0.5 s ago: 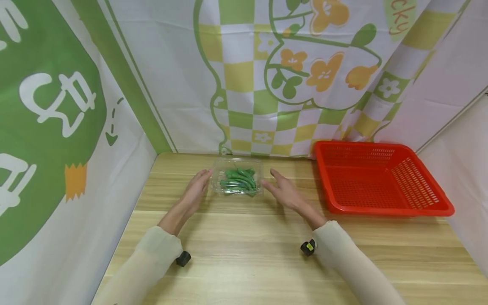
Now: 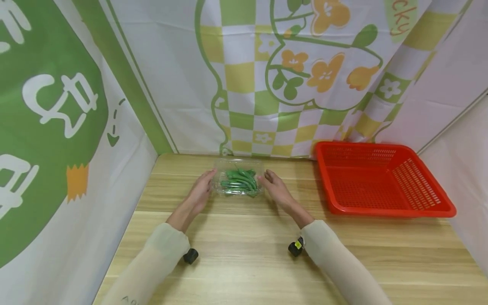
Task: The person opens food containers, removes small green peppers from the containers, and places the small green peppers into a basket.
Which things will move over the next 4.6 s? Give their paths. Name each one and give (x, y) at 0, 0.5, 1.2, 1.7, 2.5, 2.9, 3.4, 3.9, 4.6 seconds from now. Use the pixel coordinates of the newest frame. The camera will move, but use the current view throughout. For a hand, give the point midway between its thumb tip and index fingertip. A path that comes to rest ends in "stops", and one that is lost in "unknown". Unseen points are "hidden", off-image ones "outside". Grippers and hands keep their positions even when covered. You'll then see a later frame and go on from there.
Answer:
clear plastic clamshell container: (239, 180) (240, 180) (240, 181) (241, 185) (245, 195) (246, 200) stops
left hand: (207, 170) (214, 171) (215, 173) (215, 176) (218, 187) (219, 191) (219, 196) (219, 197) (212, 198)
right hand: (257, 171) (253, 171) (253, 172) (255, 176) (260, 186) (261, 198) (261, 196) (261, 197) (265, 190)

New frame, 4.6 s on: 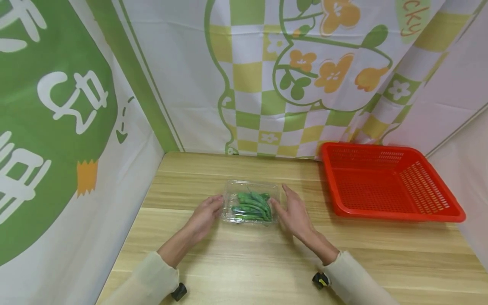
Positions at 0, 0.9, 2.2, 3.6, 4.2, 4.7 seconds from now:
left hand: (217, 197) (211, 211) (217, 220) stops
right hand: (270, 190) (243, 203) (222, 215) stops

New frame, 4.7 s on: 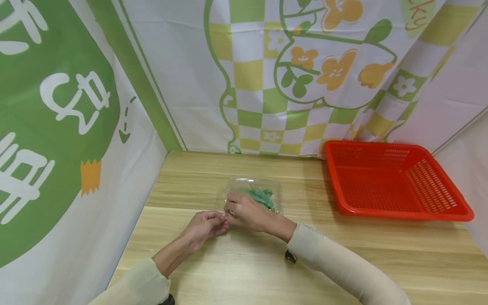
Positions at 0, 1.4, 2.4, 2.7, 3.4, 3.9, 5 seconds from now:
left hand: (221, 217) (211, 206) (231, 186) (245, 194) (269, 205) (273, 211) (271, 215)
right hand: (221, 214) (240, 200) (283, 194) (284, 200) (278, 214) (275, 220) (273, 219)

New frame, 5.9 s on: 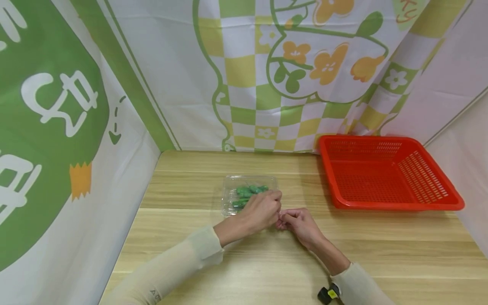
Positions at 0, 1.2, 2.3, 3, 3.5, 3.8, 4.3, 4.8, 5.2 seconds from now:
left hand: (267, 211) (271, 207) (265, 192) (238, 173) (231, 156) (225, 150) (221, 152) (224, 161) (222, 165)

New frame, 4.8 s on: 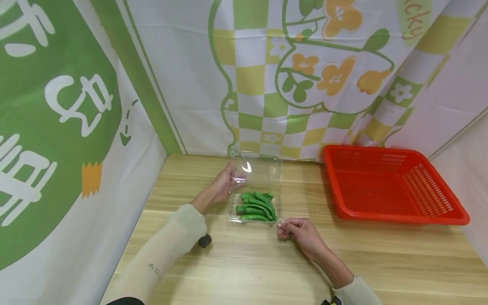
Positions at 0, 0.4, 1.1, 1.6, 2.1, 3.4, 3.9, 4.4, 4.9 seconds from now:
left hand: (229, 166) (227, 169) (226, 175) (227, 180) (229, 184) stops
right hand: (271, 225) (271, 225) (271, 225) (272, 223) (282, 216) (259, 202) (258, 203) stops

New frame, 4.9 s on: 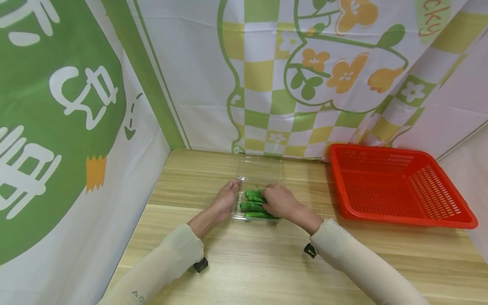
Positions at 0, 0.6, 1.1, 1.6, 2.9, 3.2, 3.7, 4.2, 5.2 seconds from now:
small green pepper: (262, 194) (261, 194) (262, 191) (270, 186) (321, 156) (333, 151) (352, 152) (358, 159) (358, 171)
right hand: (260, 203) (259, 202) (258, 196) (264, 189) (309, 156) (319, 148) (339, 152) (346, 156) (348, 169)

